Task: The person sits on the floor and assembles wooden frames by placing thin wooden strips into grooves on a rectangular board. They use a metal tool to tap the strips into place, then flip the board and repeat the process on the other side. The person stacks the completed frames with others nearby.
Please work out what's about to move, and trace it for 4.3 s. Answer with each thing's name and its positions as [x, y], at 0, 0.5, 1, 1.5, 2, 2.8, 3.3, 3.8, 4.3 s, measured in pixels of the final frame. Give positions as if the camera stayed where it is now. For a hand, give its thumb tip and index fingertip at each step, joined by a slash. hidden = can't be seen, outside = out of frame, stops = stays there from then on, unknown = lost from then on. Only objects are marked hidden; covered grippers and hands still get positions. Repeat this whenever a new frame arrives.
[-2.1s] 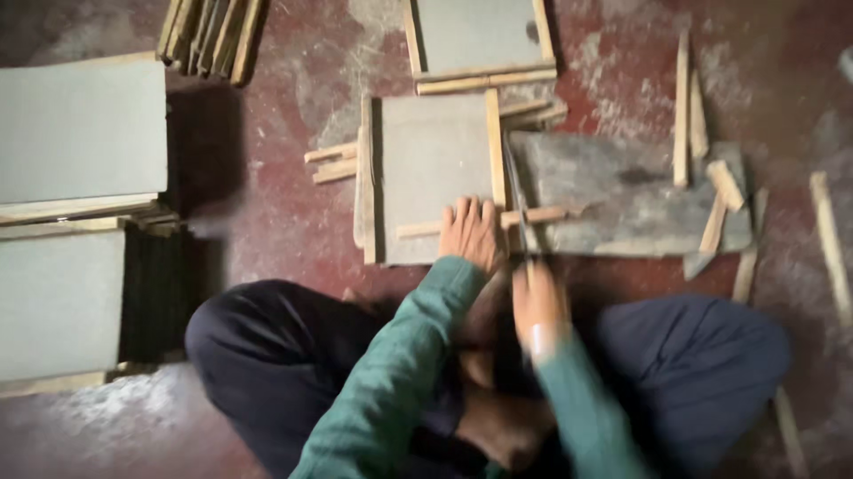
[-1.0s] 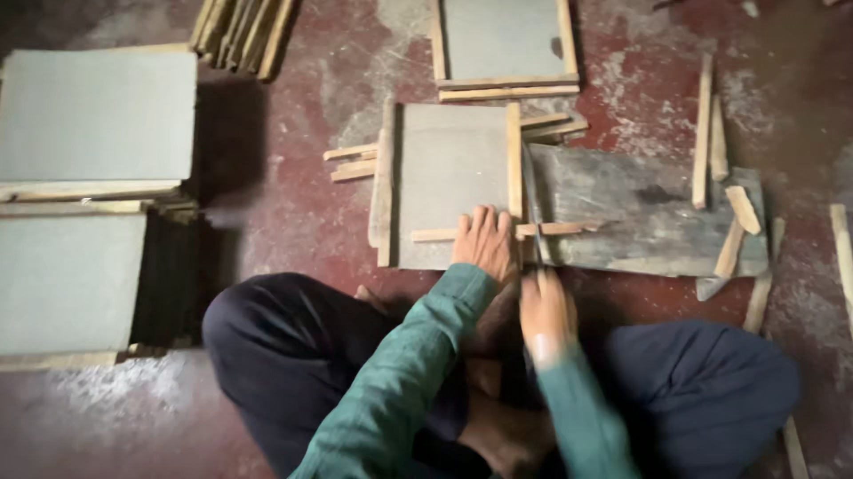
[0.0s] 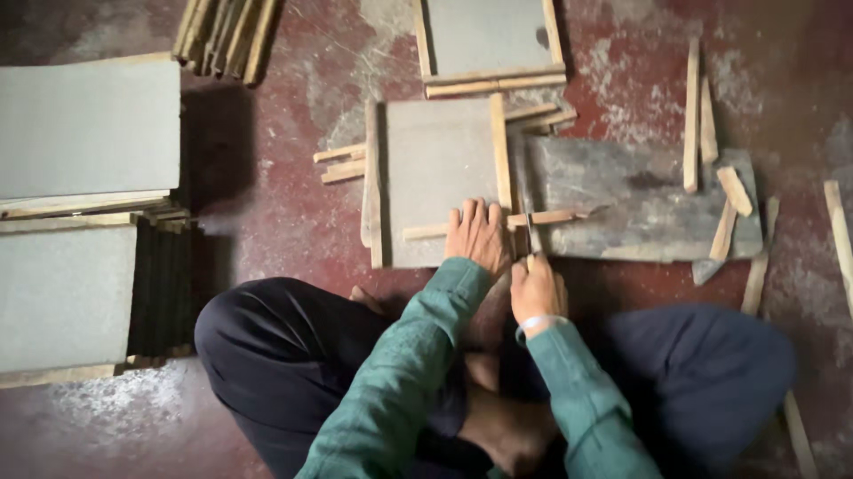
hand saw with yellow handle: [532, 233] [533, 270] [525, 241] [536, 250] [527, 286] [535, 270] [621, 237] [620, 209] [620, 209]
gray board with partial wooden frame: [439, 181] [439, 181] [439, 181] [439, 181] [439, 181] [439, 181] [439, 181] [451, 221] [446, 215]
short wooden strip: [465, 226] [466, 233] [459, 220] [469, 232] [462, 227] [439, 234] [442, 254] [449, 261] [448, 268]
left hand: [508, 243]/[493, 221] [504, 244]/[493, 213] [509, 236]/[492, 212] [500, 248]/[494, 222] [504, 229]/[495, 197] [482, 229]/[468, 211] [471, 261]/[479, 236] [392, 232]/[357, 216] [398, 252]/[360, 233]
right hand: [519, 282]/[527, 281] [522, 305]/[530, 298] [517, 286]/[528, 280] [526, 300]/[534, 299] [518, 308]/[528, 296] [531, 296]/[539, 301] [594, 253]/[617, 249] [493, 271]/[490, 253] [502, 263]/[495, 252]

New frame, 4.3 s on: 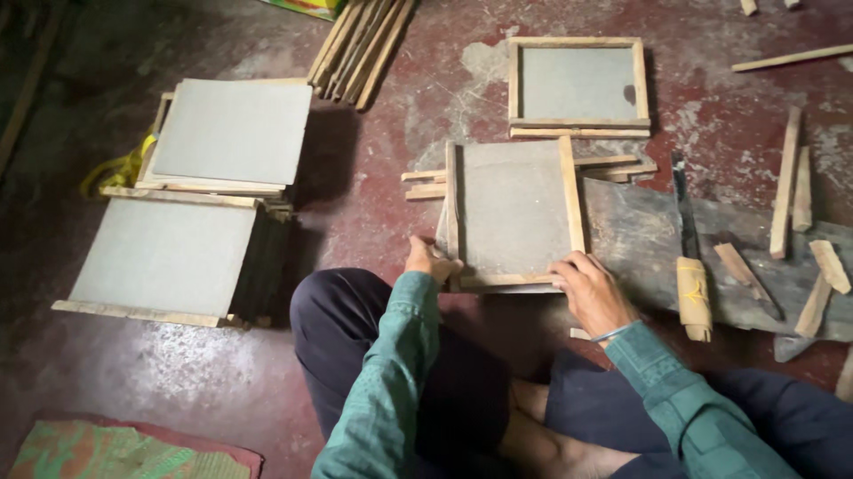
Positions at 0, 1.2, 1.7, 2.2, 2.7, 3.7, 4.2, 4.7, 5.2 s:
gray board with partial wooden frame: [513, 216] [522, 202] [522, 203] [517, 208] [529, 213] [510, 212] [529, 227] [531, 203] [530, 189]
short wooden strip: [507, 279] [519, 270] [521, 271] [508, 274] [450, 229] [442, 174] [521, 149] [540, 123] [540, 114]
left hand: [461, 261]/[429, 240] [465, 274]/[467, 258] [465, 276]/[464, 264] [457, 250]/[432, 224] [459, 158]/[468, 154] [446, 213]/[408, 196] [476, 272]/[460, 249] [472, 225]/[468, 208] [473, 220]/[465, 197]
right hand: [559, 279]/[554, 267] [575, 281]/[578, 261] [575, 283]/[579, 265] [571, 247]/[585, 218] [579, 293]/[625, 269] [550, 311]/[557, 296] [580, 288]/[603, 268] [584, 256]/[598, 247] [624, 256]/[632, 242]

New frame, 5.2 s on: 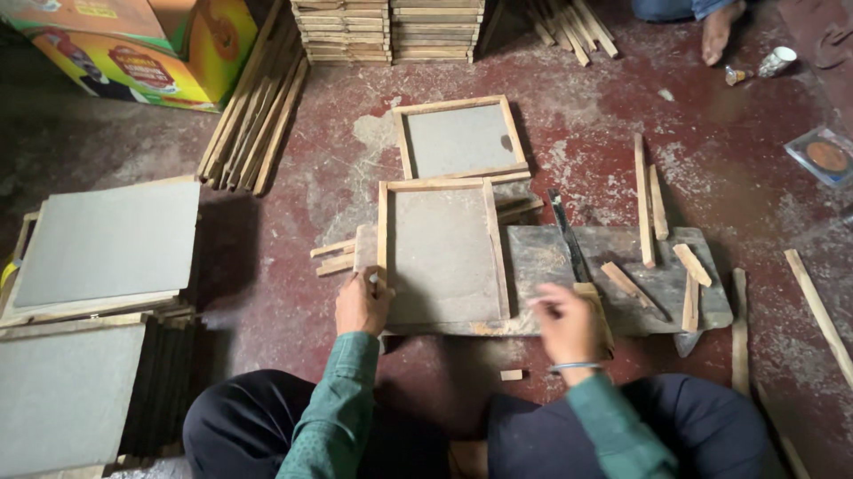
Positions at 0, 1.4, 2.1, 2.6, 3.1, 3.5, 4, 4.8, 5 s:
short wooden strip: [435, 184] [438, 188] [439, 182] [435, 189] [435, 189] [435, 189] [435, 189] [414, 196] [417, 195]
long pale wooden strip: [644, 201] [588, 200] [605, 200] stops
long brown wooden strip: hidden [737, 155] [737, 155] [654, 185] [646, 272] [623, 418] [593, 360] [525, 343] [550, 333]
left hand: [392, 294]/[380, 273] [398, 311]/[383, 286] [385, 310]/[381, 294] [383, 309]/[378, 291] [510, 389]/[512, 372] [464, 428]/[471, 401] [414, 352]/[395, 311] [389, 307]/[366, 298] [396, 310]/[375, 298]
right hand: [534, 300]/[538, 286] [630, 300]/[623, 294] [640, 264]/[649, 261] [662, 238]/[659, 242] [616, 422]/[583, 414] [573, 438]/[576, 417] [572, 337]/[556, 317] [521, 340]/[505, 331] [542, 340]/[531, 326]

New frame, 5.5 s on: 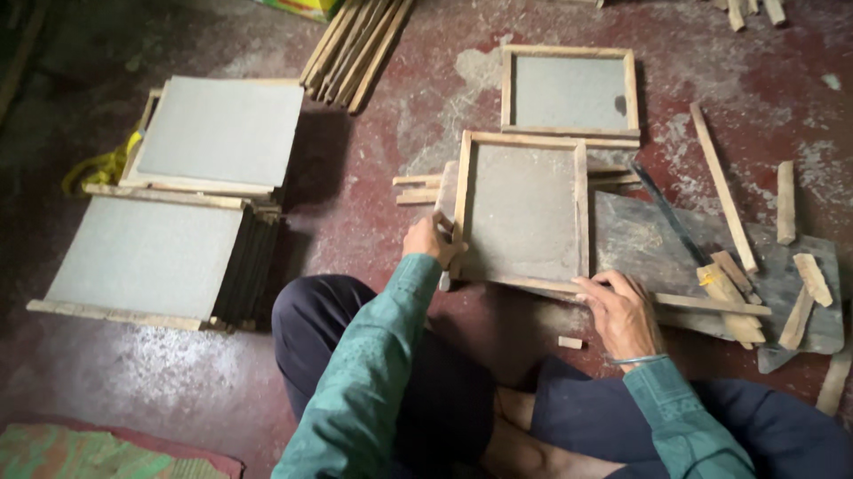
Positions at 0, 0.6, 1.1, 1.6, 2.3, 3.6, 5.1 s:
long brown wooden strip: [617, 294] [606, 290] [612, 292] [602, 302] [606, 283] [602, 294] [590, 288]
left hand: [465, 250]/[448, 234] [465, 248]/[448, 230] [489, 293]/[501, 252] [478, 280]/[500, 255] [445, 278]/[450, 239] [469, 275]/[468, 251] [532, 289]/[544, 276]
right hand: [586, 295]/[577, 278] [576, 296]/[573, 280] [577, 299]/[572, 285] [570, 304]/[569, 284] [577, 289]/[577, 271] [570, 301]/[570, 282] [576, 297]/[574, 266]

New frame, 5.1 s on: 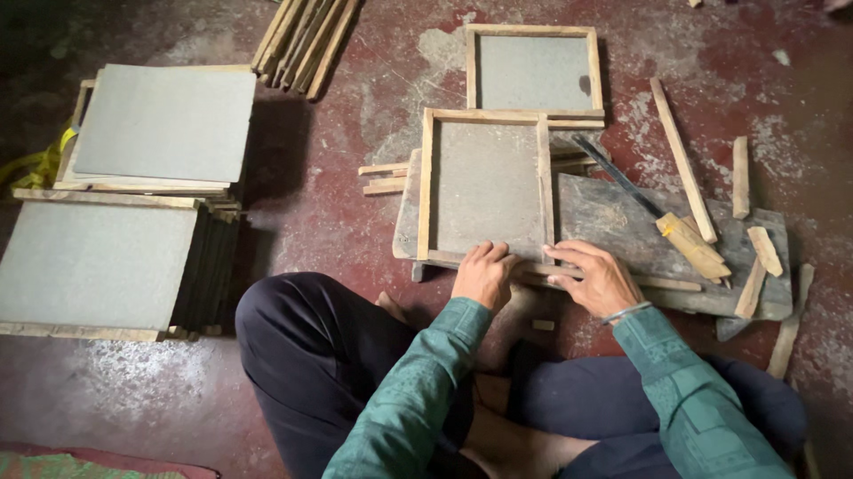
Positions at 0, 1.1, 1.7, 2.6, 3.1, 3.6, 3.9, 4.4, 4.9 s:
hand saw with yellow handle: [657, 213] [658, 214] [621, 258] [541, 278] [538, 292] [545, 352] [587, 340] [537, 281] [535, 278]
right hand: [552, 280]/[549, 250] [661, 234]/[665, 214] [613, 275]/[616, 261] [538, 292]/[547, 294] [533, 308]/[542, 313] [544, 367]/[550, 370] [577, 347]/[574, 333] [537, 293]/[546, 292] [535, 291]/[545, 289]

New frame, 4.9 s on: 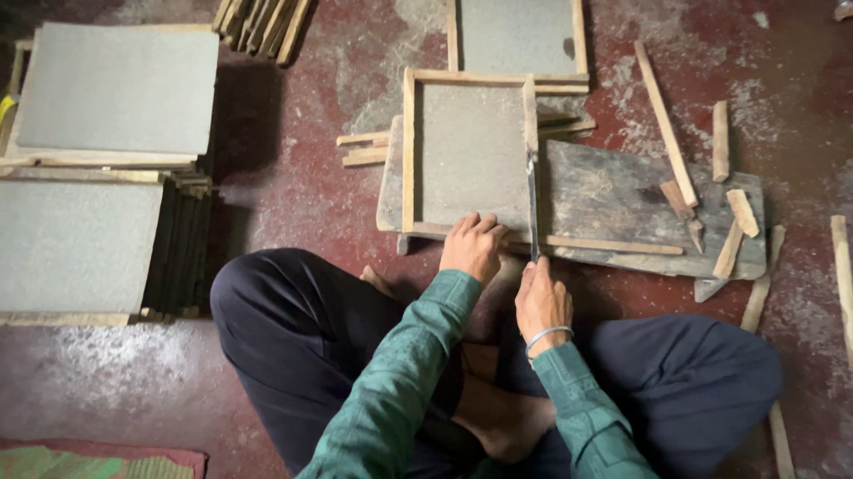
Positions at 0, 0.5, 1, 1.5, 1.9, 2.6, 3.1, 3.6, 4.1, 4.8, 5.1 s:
hand saw with yellow handle: [534, 253] [535, 287] [634, 244] [743, 243] [564, 251] [540, 233] [541, 230] [541, 236] [544, 229] [540, 230] [541, 223]
gray board with partial wooden frame: [471, 153] [471, 153] [457, 177] [452, 170] stops
short wooden strip: [469, 77] [469, 77] [447, 98] stops
long brown wooden strip: [548, 241] [549, 244] [547, 259] [576, 205] [563, 204] [556, 201] [557, 202] [557, 201] [554, 202] [553, 199] [554, 194]
left hand: [497, 242]/[505, 229] [498, 242]/[502, 236] [494, 270]/[502, 255] [510, 219]/[518, 207] [508, 214]/[505, 200] stops
right hand: [527, 263]/[537, 260] [525, 301]/[538, 286] [610, 255]/[609, 263] [693, 275]/[681, 276] [562, 263]/[555, 265] [535, 247]/[541, 246] [536, 246]/[546, 238] [537, 262]/[543, 249] [538, 251]/[549, 253] [533, 253]/[543, 255] [527, 255]/[536, 252]

